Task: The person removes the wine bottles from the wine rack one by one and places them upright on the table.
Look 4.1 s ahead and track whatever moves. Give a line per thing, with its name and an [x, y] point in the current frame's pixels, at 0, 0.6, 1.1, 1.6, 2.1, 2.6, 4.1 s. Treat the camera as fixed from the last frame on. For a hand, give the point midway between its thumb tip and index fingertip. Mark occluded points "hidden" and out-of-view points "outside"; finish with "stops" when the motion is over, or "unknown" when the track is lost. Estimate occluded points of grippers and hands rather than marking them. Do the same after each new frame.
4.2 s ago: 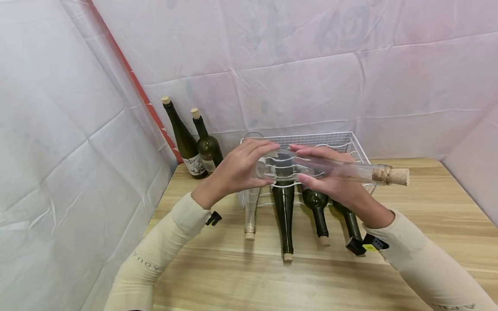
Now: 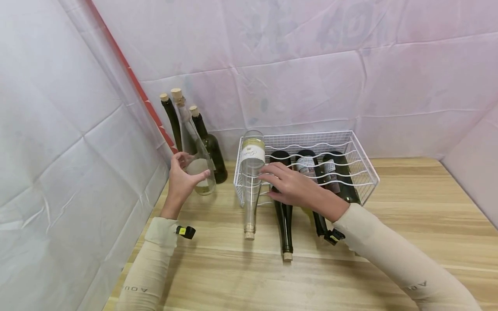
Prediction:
clear glass bottle with cork: [194, 149] [187, 157] [184, 161] stops
left hand: [203, 163] [197, 167] [192, 170] [192, 172] [194, 172] [195, 171] [189, 165]
right hand: [270, 187] [262, 188] [260, 189] [257, 186] [253, 183] [254, 181] [261, 183]

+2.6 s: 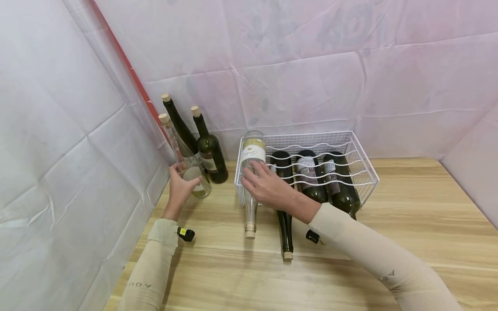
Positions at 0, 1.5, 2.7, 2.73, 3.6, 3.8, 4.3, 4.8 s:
clear glass bottle with white and gold label: [252, 177] [258, 175] [262, 171] [262, 171] [263, 170] [264, 169] [266, 169] [271, 167]
left hand: [196, 170] [190, 165] [193, 164] [193, 163] [216, 160] [222, 160] [235, 160] [246, 160]
right hand: [255, 180] [261, 183] [267, 173] [267, 173] [266, 172] [267, 172] [268, 171] [272, 167]

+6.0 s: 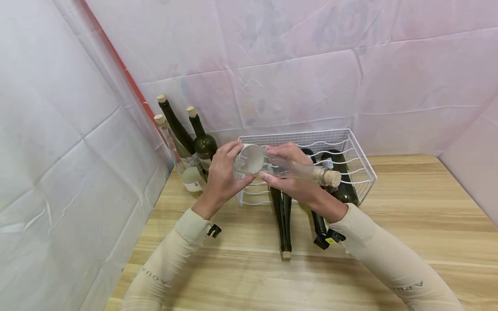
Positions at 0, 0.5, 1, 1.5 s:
clear glass bottle with white and gold label: [276, 165] [279, 164] [275, 161] [259, 150]
left hand: [255, 159] [256, 159] [252, 157] [242, 154]
right hand: [272, 162] [276, 163] [273, 160] [284, 160]

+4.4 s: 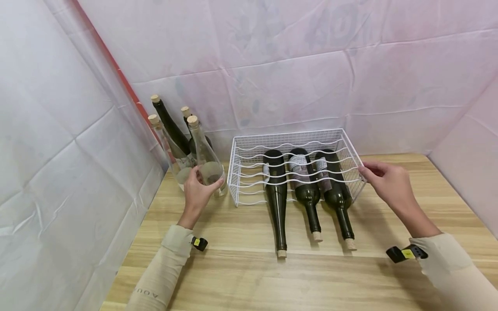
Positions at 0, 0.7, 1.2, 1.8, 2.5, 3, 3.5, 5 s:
left hand: [219, 174] [221, 175] [224, 172] [223, 170] [217, 161] [244, 177] [274, 199] [292, 197]

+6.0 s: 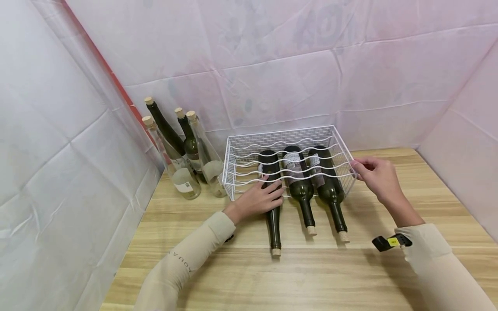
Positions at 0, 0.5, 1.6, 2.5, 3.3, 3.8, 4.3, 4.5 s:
slender tapered dark green bottle: [272, 197] [273, 199] [268, 204] [258, 209] [247, 207] [245, 207] [240, 205] [239, 204]
left hand: [286, 199] [288, 201] [281, 203] [272, 209] [261, 206] [260, 211] [255, 211] [252, 208]

